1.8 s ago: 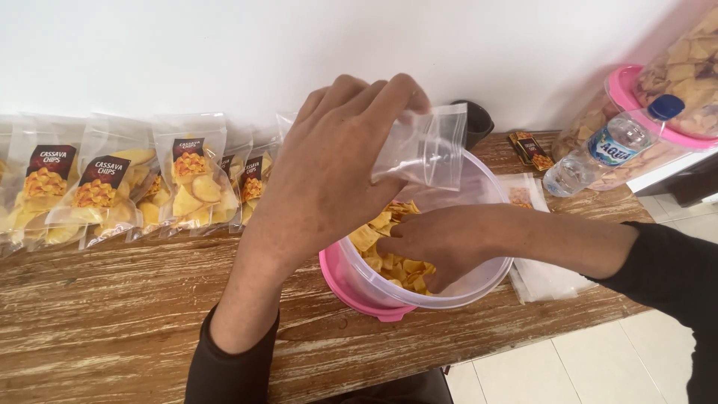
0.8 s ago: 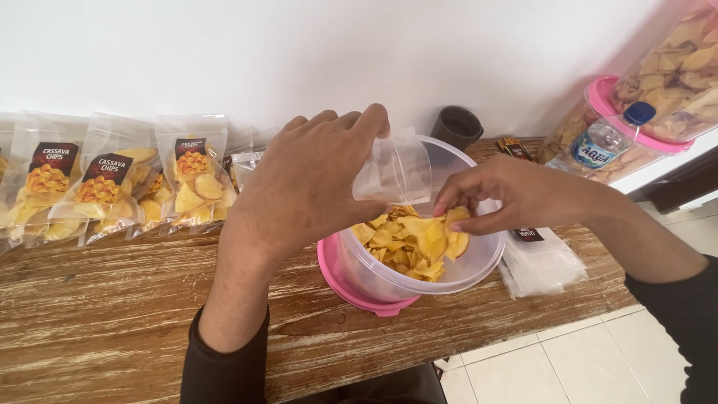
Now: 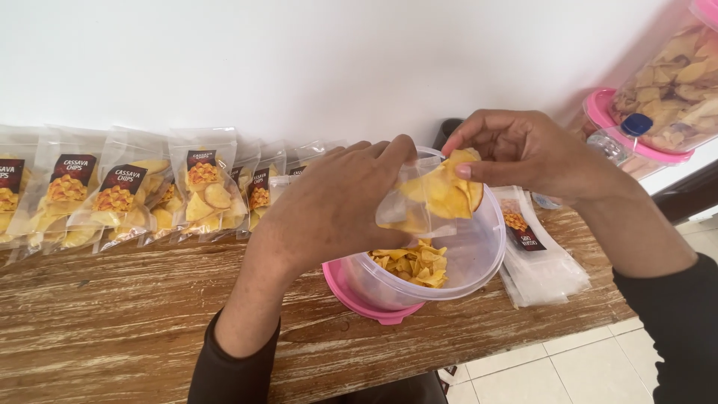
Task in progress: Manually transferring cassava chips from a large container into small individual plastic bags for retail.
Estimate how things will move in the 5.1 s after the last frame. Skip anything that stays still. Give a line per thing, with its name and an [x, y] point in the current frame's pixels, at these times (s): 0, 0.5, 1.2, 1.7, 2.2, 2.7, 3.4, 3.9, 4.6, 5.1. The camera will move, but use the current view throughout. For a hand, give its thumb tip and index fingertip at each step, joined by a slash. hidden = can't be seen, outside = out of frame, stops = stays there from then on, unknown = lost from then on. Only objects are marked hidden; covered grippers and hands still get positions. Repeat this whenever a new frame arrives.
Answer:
clear cassava chips zip bag: [402, 204] [403, 187] [406, 182] [404, 180] [407, 182] [414, 172] [373, 163] [376, 168] [393, 183] [402, 183]
handful of yellow cassava chips: [447, 189] [428, 178] [423, 178] [410, 182] [404, 189] [409, 178] [361, 175] [371, 181] [380, 195] [391, 193]
handful of yellow cassava chips: hidden hidden hidden hidden hidden hidden hidden hidden [472, 144] [448, 156]
left hand: [413, 248]/[407, 175] [410, 227]/[398, 165] [422, 226]/[407, 159] [423, 228]/[407, 153] [423, 229]/[407, 151] [426, 217]/[407, 144] [387, 194]/[364, 125] [386, 201]/[369, 141] [394, 219]/[383, 158] [414, 218]/[402, 146]
right hand: [461, 174]/[445, 158] [457, 162]/[447, 144] [449, 166]/[454, 159] [478, 229]/[436, 190] [475, 174]/[462, 137] [456, 145]/[469, 141] [407, 291]/[359, 245] [396, 283]/[374, 274] [494, 139]/[478, 108] [461, 150]/[465, 133]

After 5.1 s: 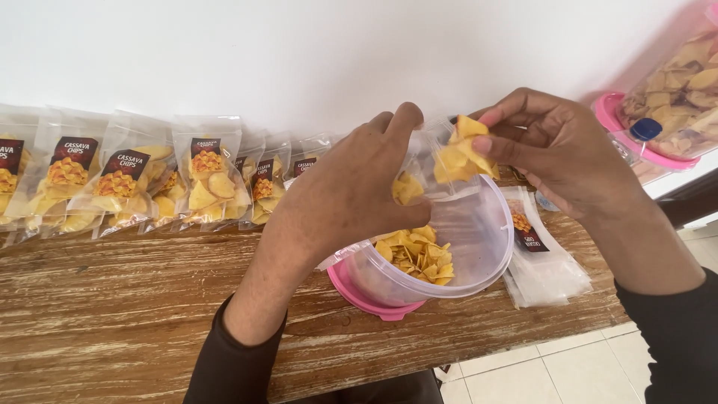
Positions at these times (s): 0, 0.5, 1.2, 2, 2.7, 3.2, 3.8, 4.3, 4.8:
clear cassava chips zip bag: [417, 177] [416, 175] [420, 173] [446, 181] [432, 231] [375, 358] outside [381, 398] outside
handful of yellow cassava chips: [464, 153] [450, 169] [433, 174] hidden hidden hidden hidden hidden hidden
left hand: [429, 213]/[419, 140] [427, 218]/[418, 141] [440, 218]/[429, 131] [475, 228]/[470, 127] [469, 174]/[491, 136] [356, 323]/[366, 306] [354, 369]/[368, 345] [393, 382]/[386, 355] [386, 390]/[380, 368]
right hand: [478, 147]/[483, 129] [477, 155]/[444, 143] [488, 148]/[469, 135] [488, 217]/[462, 192] [481, 200]/[501, 184] [403, 347]/[376, 309] [404, 403]/[398, 399] [412, 384]/[398, 363] [414, 367]/[410, 360]

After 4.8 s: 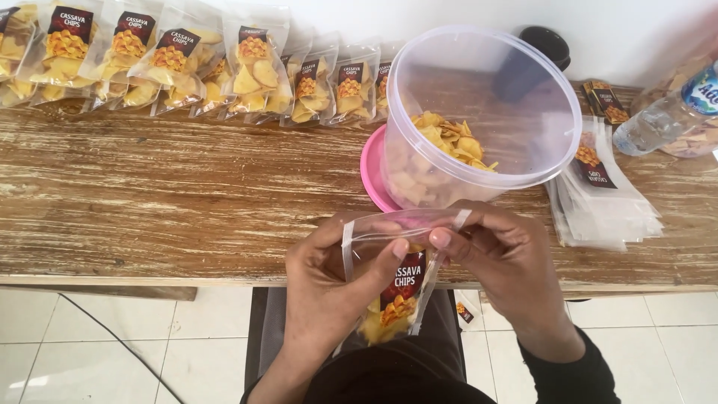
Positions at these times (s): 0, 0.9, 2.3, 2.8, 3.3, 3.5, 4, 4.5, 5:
clear cassava chips zip bag: [395, 281] [390, 308] [373, 295] [365, 291] [309, 259] [268, 180] [303, 71] [321, 71] [321, 71]
left hand: [402, 247]/[399, 229] [402, 259]/[403, 250] [367, 254]/[370, 253] [346, 247]/[356, 256] [264, 210]/[290, 228] [205, 126]/[254, 120] [218, 84]/[214, 62] [333, 143]/[347, 124] [605, 206]/[646, 181]
right hand: [435, 241]/[432, 236] [409, 260]/[402, 252] [388, 261]/[386, 253] [374, 252]/[371, 251] [301, 247]/[303, 180] [259, 189]/[297, 123] [303, 53]/[340, 31] [344, 103]/[345, 60] [621, 210]/[637, 182]

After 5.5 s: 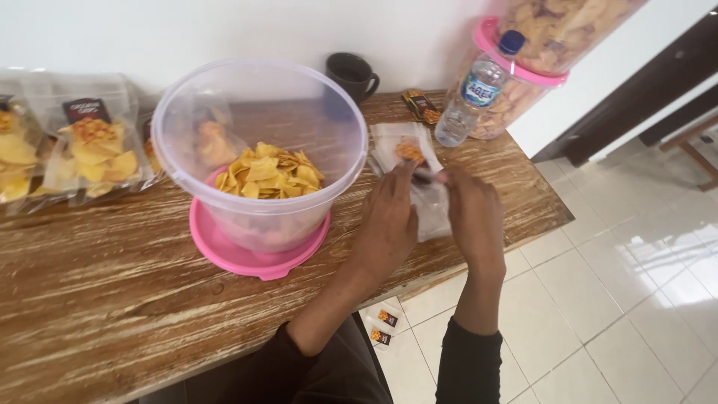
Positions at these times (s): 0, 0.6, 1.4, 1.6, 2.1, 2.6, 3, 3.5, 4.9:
clear cassava chips zip bag: [417, 180] [383, 226] [335, 249] [340, 249] [322, 296] [301, 358] [300, 345] [306, 365] [215, 68]
left hand: [410, 212]/[416, 162] [363, 317]/[349, 260] [293, 329]/[301, 281] [320, 331]/[310, 294] [269, 325]/[260, 333] outside/[304, 280] outside/[291, 291] outside/[308, 361] [176, 95]/[150, 4]
right hand: [447, 178]/[438, 177] [368, 295]/[368, 258] [315, 308]/[314, 292] [320, 309]/[326, 274] [307, 321]/[321, 305] [297, 379]/[285, 358] [295, 377]/[266, 355] [311, 389]/outside [289, 214]/[228, 190]

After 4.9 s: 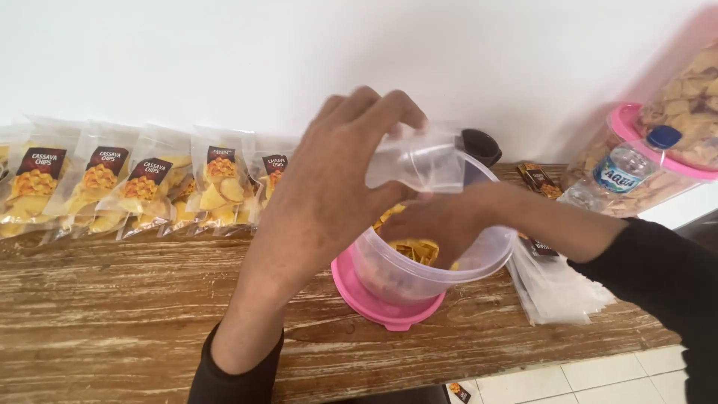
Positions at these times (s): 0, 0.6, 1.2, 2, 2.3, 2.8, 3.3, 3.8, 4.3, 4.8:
clear cassava chips zip bag: [409, 160] [401, 167] [398, 174] [415, 192] [420, 192] [423, 193] [421, 193] [424, 199] [431, 200] [430, 198]
handful of yellow cassava chips: hidden hidden [432, 248] [460, 181] [443, 183] [445, 190] [439, 185] [456, 180] [426, 205] [434, 202]
left hand: [412, 194]/[419, 137] [430, 213]/[407, 152] [415, 214]/[396, 153] [435, 234]/[406, 172] [442, 231]/[408, 175] [448, 233]/[419, 171] [448, 229]/[422, 170] [457, 240]/[438, 172] [458, 244]/[441, 170] [464, 248]/[442, 176]
right hand: [433, 279]/[379, 248] [417, 272]/[392, 252] [428, 256]/[415, 248] [467, 196]/[454, 172] [468, 195]/[450, 171] [468, 201]/[463, 181] [467, 188]/[461, 172] [475, 195]/[479, 183] [483, 182]/[473, 152] [501, 186]/[476, 182]

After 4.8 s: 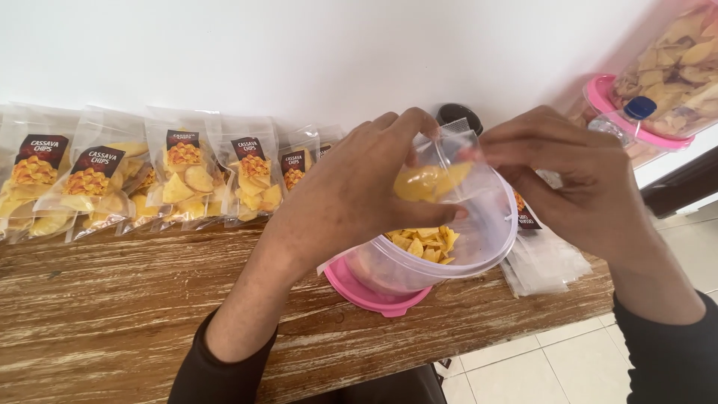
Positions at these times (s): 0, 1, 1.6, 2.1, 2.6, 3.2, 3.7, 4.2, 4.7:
clear cassava chips zip bag: [424, 177] [460, 163] [498, 152] [396, 171] [382, 165] [387, 172] [398, 180] [396, 179] [405, 181]
handful of yellow cassava chips: [429, 182] [400, 199] [421, 193] [325, 248] [298, 254] hidden hidden hidden hidden
handful of yellow cassava chips: hidden hidden hidden hidden hidden [431, 233] [462, 196] [465, 175] [471, 137]
left hand: [463, 229]/[436, 153] [418, 246]/[438, 142] [394, 248]/[419, 147] [423, 215]/[415, 131] [394, 213]/[384, 129] [403, 216]/[397, 122] [407, 229]/[405, 134] [401, 223]/[397, 132] [410, 224]/[402, 132]
right hand: [497, 161]/[473, 158] [515, 182]/[469, 180] [560, 135]/[507, 112] [502, 183]/[459, 143] [441, 267]/[387, 231] [438, 254]/[410, 231] [474, 203]/[459, 187] [467, 179]/[456, 176] [471, 138]/[456, 123]

